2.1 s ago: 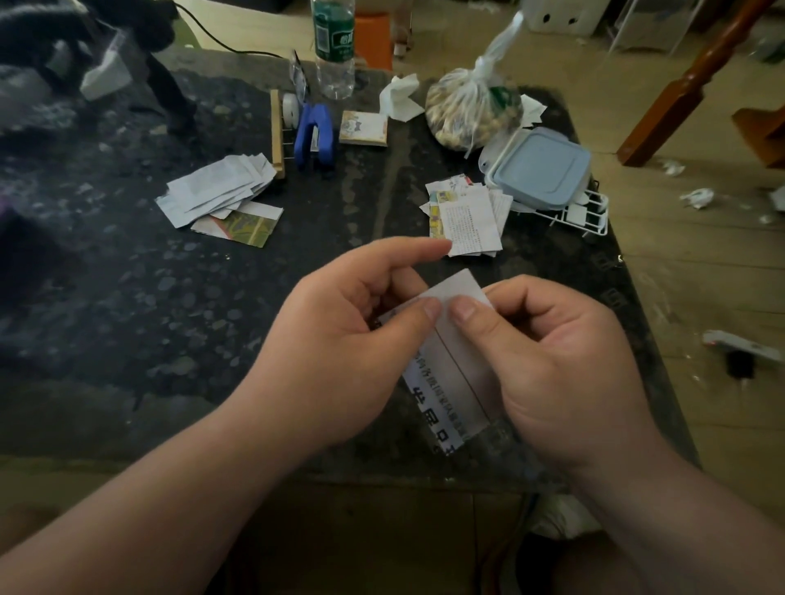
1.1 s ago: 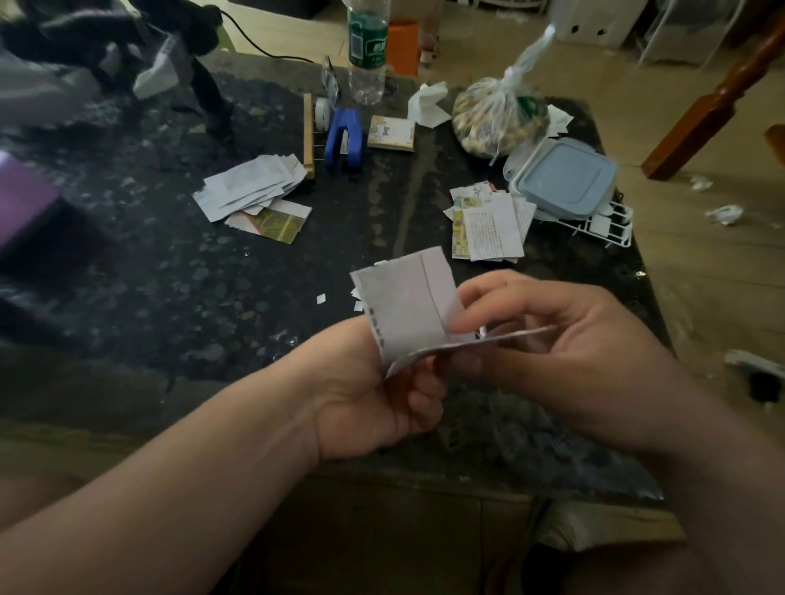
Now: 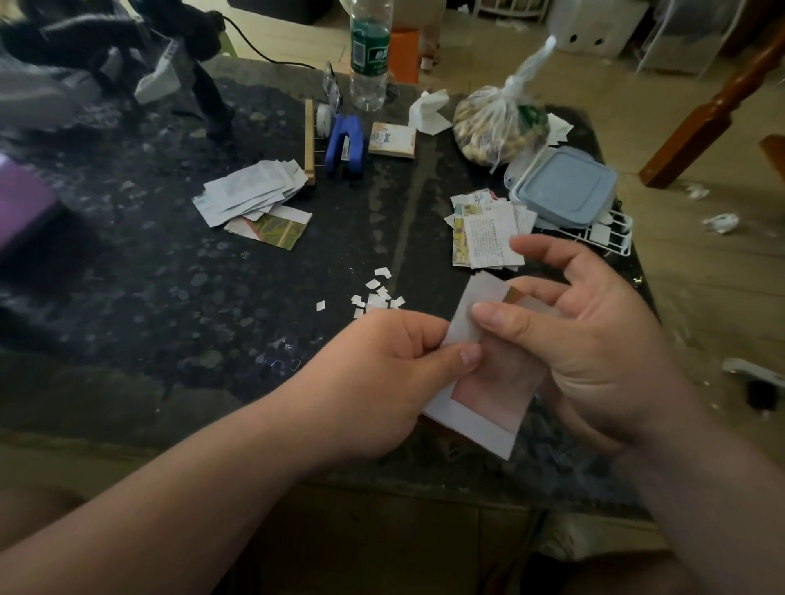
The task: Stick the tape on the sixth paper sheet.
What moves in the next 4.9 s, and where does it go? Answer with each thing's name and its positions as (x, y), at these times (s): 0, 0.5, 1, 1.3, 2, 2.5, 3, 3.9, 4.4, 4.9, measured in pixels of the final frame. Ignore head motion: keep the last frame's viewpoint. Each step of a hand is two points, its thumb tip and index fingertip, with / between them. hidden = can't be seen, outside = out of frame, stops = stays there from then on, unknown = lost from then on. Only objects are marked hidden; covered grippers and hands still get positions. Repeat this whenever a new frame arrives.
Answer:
pink and white printed paper sheet: (488, 371) (491, 409) (455, 360) (444, 349) (484, 316) (477, 326) (476, 250) (466, 234) stops
white tape roll: hidden hidden hidden (515, 313) (515, 313) (515, 313) (515, 313) (485, 323) (464, 374) (465, 394)
left hand: (478, 350)/(471, 387) (496, 383)/(476, 408) (455, 344)/(440, 369) (437, 325)/(439, 349) (428, 320)/(435, 314) (389, 259)/(401, 292) (372, 251)/(384, 284) (427, 330)/(430, 329) (450, 332)/(450, 321) (445, 331)/(448, 301)
right hand: (486, 320)/(503, 248) (471, 339)/(480, 355) (478, 323)/(497, 355) (496, 358)/(516, 383) (531, 257)/(499, 342) (517, 317)/(515, 337) (510, 269)/(521, 279) (483, 351)/(492, 263) (441, 370)/(438, 312) (443, 339)/(428, 357)

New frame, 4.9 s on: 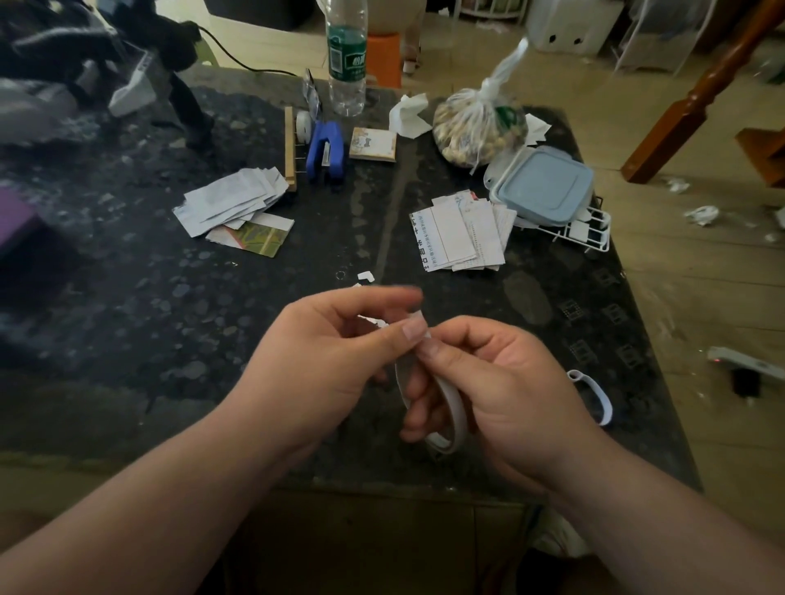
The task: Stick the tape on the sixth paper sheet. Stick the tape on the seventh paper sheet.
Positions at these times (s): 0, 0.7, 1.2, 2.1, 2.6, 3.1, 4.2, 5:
white tape roll: (432, 395) (425, 394) (440, 382) (434, 332) (431, 309) (500, 329) (541, 334) hidden
small white tape piece: hidden hidden hidden hidden hidden (386, 298) (466, 368) hidden
left hand: (419, 333)/(423, 304) (417, 304)/(427, 304) (421, 305)/(434, 295) (409, 307)/(422, 310) (362, 248)/(365, 253) (378, 303)/(403, 315) (470, 389)/(481, 400) (397, 389)/(460, 325)
right hand: (418, 342)/(404, 359) (393, 329)/(399, 293) (420, 307)/(408, 325) (409, 318)/(407, 336) (394, 330)/(400, 341) (478, 330)/(499, 242) (410, 339)/(414, 355) (443, 336)/(446, 351)

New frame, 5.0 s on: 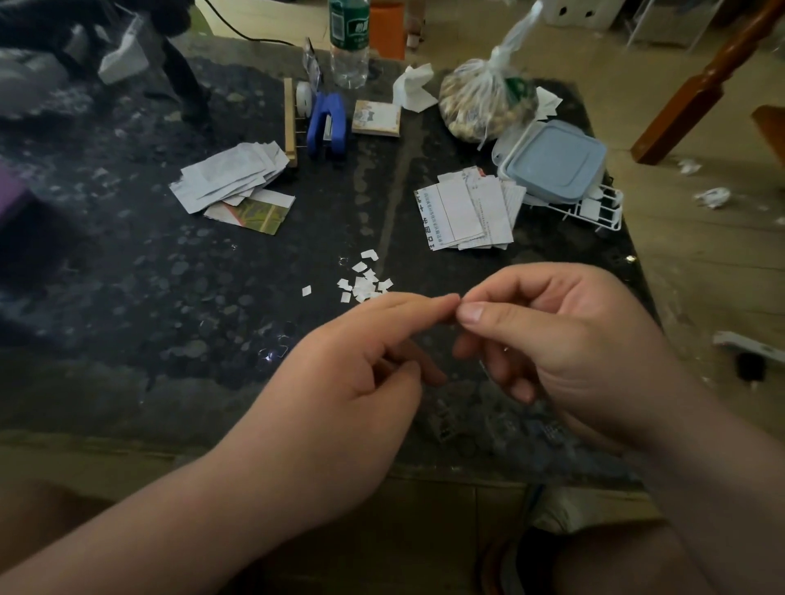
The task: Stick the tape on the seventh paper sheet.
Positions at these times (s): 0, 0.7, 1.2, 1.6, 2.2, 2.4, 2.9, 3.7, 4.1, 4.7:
small white tape piece: hidden hidden (456, 306) (457, 303) (459, 307) (459, 303) (453, 306) (448, 300) (437, 319) hidden
left hand: (404, 367)/(471, 299) (404, 368)/(467, 298) (401, 363)/(466, 300) (402, 362)/(466, 297) (401, 357)/(465, 292) (416, 366)/(470, 300) (432, 348)/(466, 302) (427, 348)/(459, 293) (452, 344)/(445, 328) (343, 302)/(341, 370)
right hand: (452, 311)/(456, 327) (458, 309)/(452, 324) (454, 314)/(447, 324) (458, 315)/(448, 323) (473, 316)/(460, 326) (466, 310)/(460, 322) (461, 307)/(459, 325) (448, 310)/(440, 320) (445, 317)/(443, 332) (415, 296)/(414, 304)

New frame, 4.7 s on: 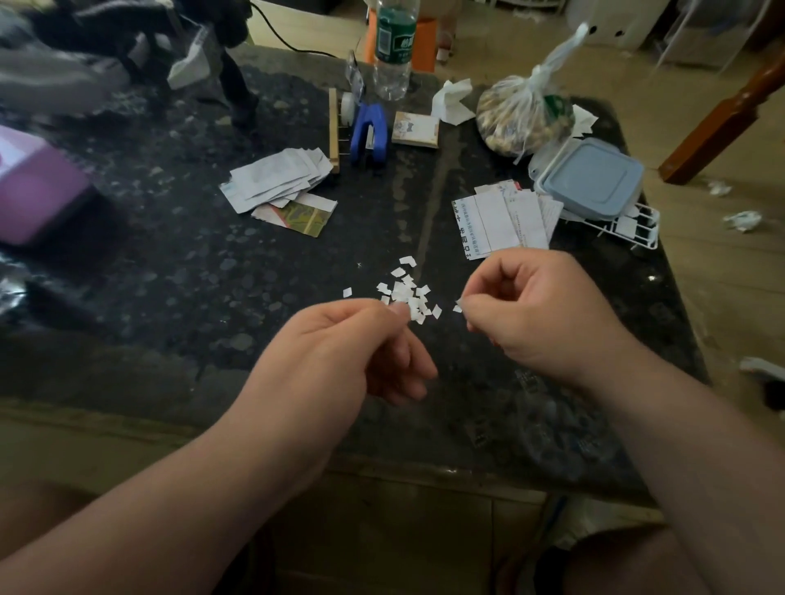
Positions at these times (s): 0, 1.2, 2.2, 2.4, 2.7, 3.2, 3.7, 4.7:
green and white printed paper sheet: (299, 215) (280, 214) (475, 372) (495, 362) (519, 377) (517, 375) (580, 394) (616, 372)
left hand: (405, 303)/(409, 367) (198, 209)/(229, 230) (448, 338)/(430, 281) (456, 345)/(448, 288) (511, 337)/(487, 283) (487, 329)/(466, 250) (496, 350)/(498, 293) (506, 358)/(517, 328)
right hand: (464, 302)/(465, 310) (289, 222)/(324, 194) (502, 306)/(497, 323) (528, 320)/(516, 321) (525, 304)/(536, 330) (492, 301)/(486, 325) (509, 319)/(480, 327) (515, 331)/(506, 356)

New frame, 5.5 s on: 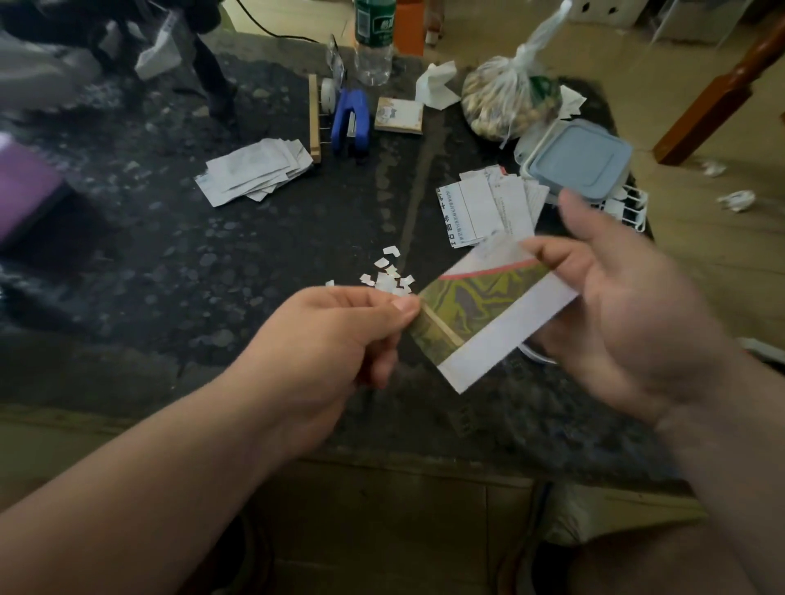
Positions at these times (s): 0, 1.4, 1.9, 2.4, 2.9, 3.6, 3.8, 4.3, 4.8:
white tape roll: (535, 353) (535, 353) (535, 353) (535, 353) (535, 353) (520, 302) (493, 278) (485, 314) (471, 336)
green and white printed paper sheet: (488, 309) hidden (490, 322) (446, 330) (502, 397) (476, 393) stops
small white tape piece: hidden hidden hidden hidden hidden hidden hidden (468, 270) (457, 253)
left hand: (422, 307)/(414, 338) (386, 266)/(452, 318) (419, 300)/(426, 325) (424, 299)/(434, 318) (427, 309)/(415, 343) (433, 275)/(425, 318) (461, 297)/(457, 279) (481, 292)/(486, 275) (460, 277)/(467, 243)
right hand: (550, 209)/(479, 255) (436, 297)/(439, 307) (487, 239)/(487, 255) (481, 264)/(458, 291) (495, 361)/(502, 364) (518, 325)/(521, 338) (484, 302)/(492, 310) (485, 304)/(483, 311) (465, 268)/(441, 278)

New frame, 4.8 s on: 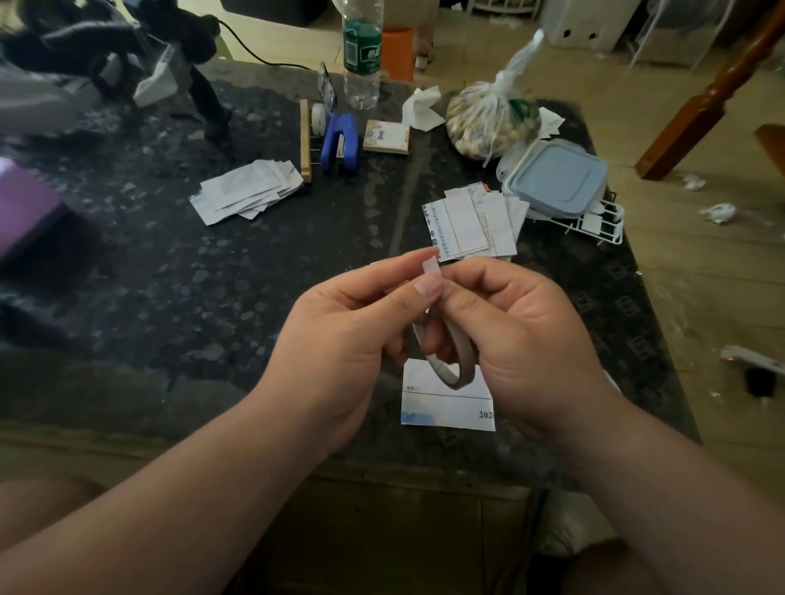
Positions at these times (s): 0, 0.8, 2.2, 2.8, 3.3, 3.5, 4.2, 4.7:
small white tape piece: (430, 266) hidden (429, 303) (447, 304) (443, 314) (441, 318) (435, 309) (430, 303)
left hand: (433, 288)/(441, 256) (419, 250)/(430, 249) (417, 328)/(439, 317) (439, 341)/(467, 339) (450, 337)/(457, 345) (450, 334)/(464, 343) (430, 315)/(442, 330) (416, 286)/(445, 322)
right hand: (438, 280)/(417, 290) (419, 252)/(425, 295) (453, 297)/(445, 290) (445, 310)/(446, 321) (434, 302)/(464, 339) (432, 292)/(464, 332) (426, 318)/(418, 322) (457, 318)/(430, 316)

